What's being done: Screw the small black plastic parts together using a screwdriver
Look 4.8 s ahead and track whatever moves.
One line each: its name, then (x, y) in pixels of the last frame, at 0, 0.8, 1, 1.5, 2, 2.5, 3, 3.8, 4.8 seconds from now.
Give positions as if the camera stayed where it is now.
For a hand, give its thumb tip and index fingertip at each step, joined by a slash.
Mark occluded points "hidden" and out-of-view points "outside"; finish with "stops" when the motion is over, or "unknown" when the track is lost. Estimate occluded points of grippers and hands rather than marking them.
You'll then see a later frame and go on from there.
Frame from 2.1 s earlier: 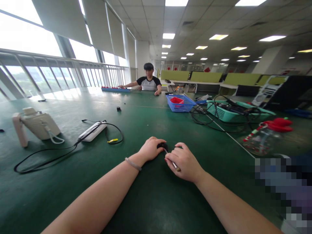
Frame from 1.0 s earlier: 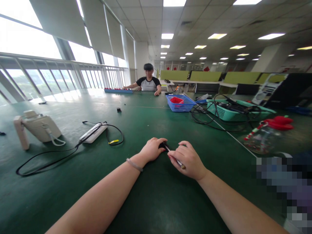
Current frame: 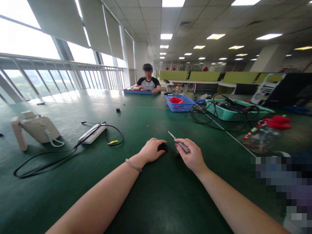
silver screwdriver: (180, 143) (182, 147) (181, 149) (178, 152) (176, 151) (174, 152) (178, 149) (183, 146) (196, 146)
left hand: (165, 152)/(167, 143) (167, 154)/(169, 147) (167, 156)/(170, 147) (167, 156)/(169, 147) (168, 157)/(170, 147) (167, 158)/(169, 147) (167, 157)/(170, 146) (167, 151)/(171, 143) (160, 146)/(159, 143)
right hand: (177, 144)/(175, 142) (178, 145)/(176, 150) (178, 146)/(177, 152) (178, 150)/(177, 153) (173, 150)/(174, 153) (173, 151)/(173, 154) (175, 148)/(175, 150) (182, 144)/(181, 147) (197, 137)/(197, 144)

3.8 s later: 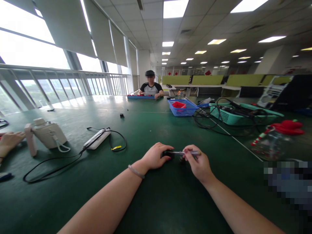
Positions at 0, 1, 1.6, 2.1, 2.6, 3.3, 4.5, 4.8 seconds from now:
silver screwdriver: (186, 153) (200, 152) (191, 152) stops
black plastic block: (168, 154) (168, 156) (169, 157) (171, 159) (171, 160) (138, 163) (102, 164) (102, 164)
small black plastic insert: (183, 159) (181, 160) (174, 159) (174, 159) (174, 159) hidden (101, 150) (101, 151)
black rectangular plastic frame: hidden (161, 151) hidden hidden hidden hidden (90, 171) (90, 171)
left hand: (170, 158)/(174, 149) (163, 152)/(162, 149) (175, 160)/(176, 150) (176, 163)/(177, 155) (175, 163)/(176, 156) (138, 166)/(141, 160) (104, 154)/(104, 146) (104, 154)/(103, 148)
right hand: (186, 150)/(184, 153) (201, 143)/(202, 150) (192, 144)/(191, 150) stops

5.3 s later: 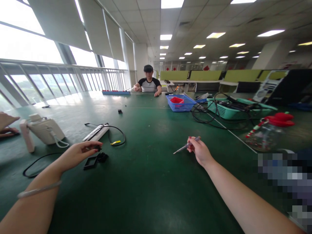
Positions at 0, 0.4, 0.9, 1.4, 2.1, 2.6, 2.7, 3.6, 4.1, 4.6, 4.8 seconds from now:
black plastic block: (102, 157) (102, 157) (102, 157) (102, 157) (102, 157) (102, 157) (102, 157) (104, 153) stops
small black plastic insert: (98, 148) (100, 153) (102, 153) (103, 153) hidden hidden hidden hidden hidden hidden hidden
black rectangular plastic frame: (91, 163) (91, 163) (91, 163) (91, 163) (92, 160) (92, 158) (91, 155) (102, 152) stops
left hand: (100, 150)/(102, 144) (100, 155)/(106, 151) (102, 154)/(108, 150) (102, 154)/(108, 151) (106, 156)/(107, 148) (97, 159)/(97, 150) (96, 156)/(96, 147) (109, 154)/(113, 147) (110, 154)/(114, 147) (109, 154)/(113, 146) (109, 154)/(112, 145)

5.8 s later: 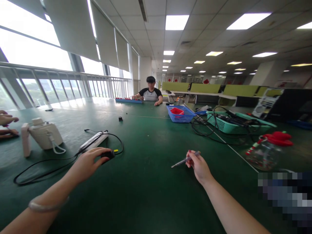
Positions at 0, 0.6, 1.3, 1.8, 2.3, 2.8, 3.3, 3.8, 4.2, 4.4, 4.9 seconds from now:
silver screwdriver: (186, 160) (177, 156) (176, 172) (173, 178) stops
black plastic block: (108, 155) (164, 160) (160, 160) stops
left hand: (109, 160)/(112, 152) (164, 163)/(166, 158) stops
right hand: (188, 151)/(187, 157) (176, 157)/(174, 155) (172, 172)/(172, 172) (168, 177)/(168, 179) (167, 177)/(168, 179) (165, 178)/(167, 179) (168, 175)/(168, 178) stops

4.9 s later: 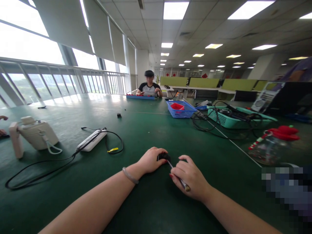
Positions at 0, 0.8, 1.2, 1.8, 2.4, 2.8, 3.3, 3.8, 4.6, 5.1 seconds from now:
silver screwdriver: (178, 177) (180, 171) (185, 167) (181, 170) (185, 163) (186, 166) (181, 174) (185, 168) (202, 153) (194, 159)
small black plastic insert: hidden hidden hidden (180, 157) (180, 157) (180, 157) (180, 157) (180, 157) (180, 157) (175, 164)
left hand: (166, 161)/(168, 153) (167, 162)/(169, 153) (168, 162)/(169, 154) (167, 164)/(168, 156) (167, 165)/(169, 156) (168, 166)/(169, 154) (167, 167)/(169, 154) (167, 167)/(169, 153) (162, 153)/(166, 149) (166, 157)/(168, 152)
right hand: (173, 173)/(174, 177) (175, 169)/(175, 173) (178, 162)/(178, 167) (175, 169)/(176, 171) (181, 156)/(181, 165) (180, 159)/(181, 168) (175, 170)/(175, 175) (179, 165)/(178, 170) (205, 143)/(201, 153) (196, 146)/(193, 158)

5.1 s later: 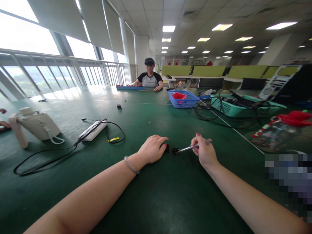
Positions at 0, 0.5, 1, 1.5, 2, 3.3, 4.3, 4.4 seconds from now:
black plastic block: (167, 148) (174, 156) (141, 159) (103, 154) (103, 154) (103, 154) (106, 147) (106, 147)
small black plastic insert: (175, 151) (178, 156) (145, 160) (99, 139) (100, 150) hidden hidden hidden
left hand: (167, 145)/(169, 140) (180, 161)/(180, 153) (145, 162)/(148, 159) (100, 139)/(103, 135) (99, 149)/(105, 148) (97, 150)/(96, 141) (111, 147)/(108, 144) (111, 146)/(108, 144)
right hand: (198, 133)/(194, 145) (204, 130)/(198, 141) (202, 130)/(198, 141) (201, 130)/(197, 140) (200, 130)/(197, 140) (199, 131)/(196, 141) (197, 132)/(194, 141) (197, 132)/(194, 141)

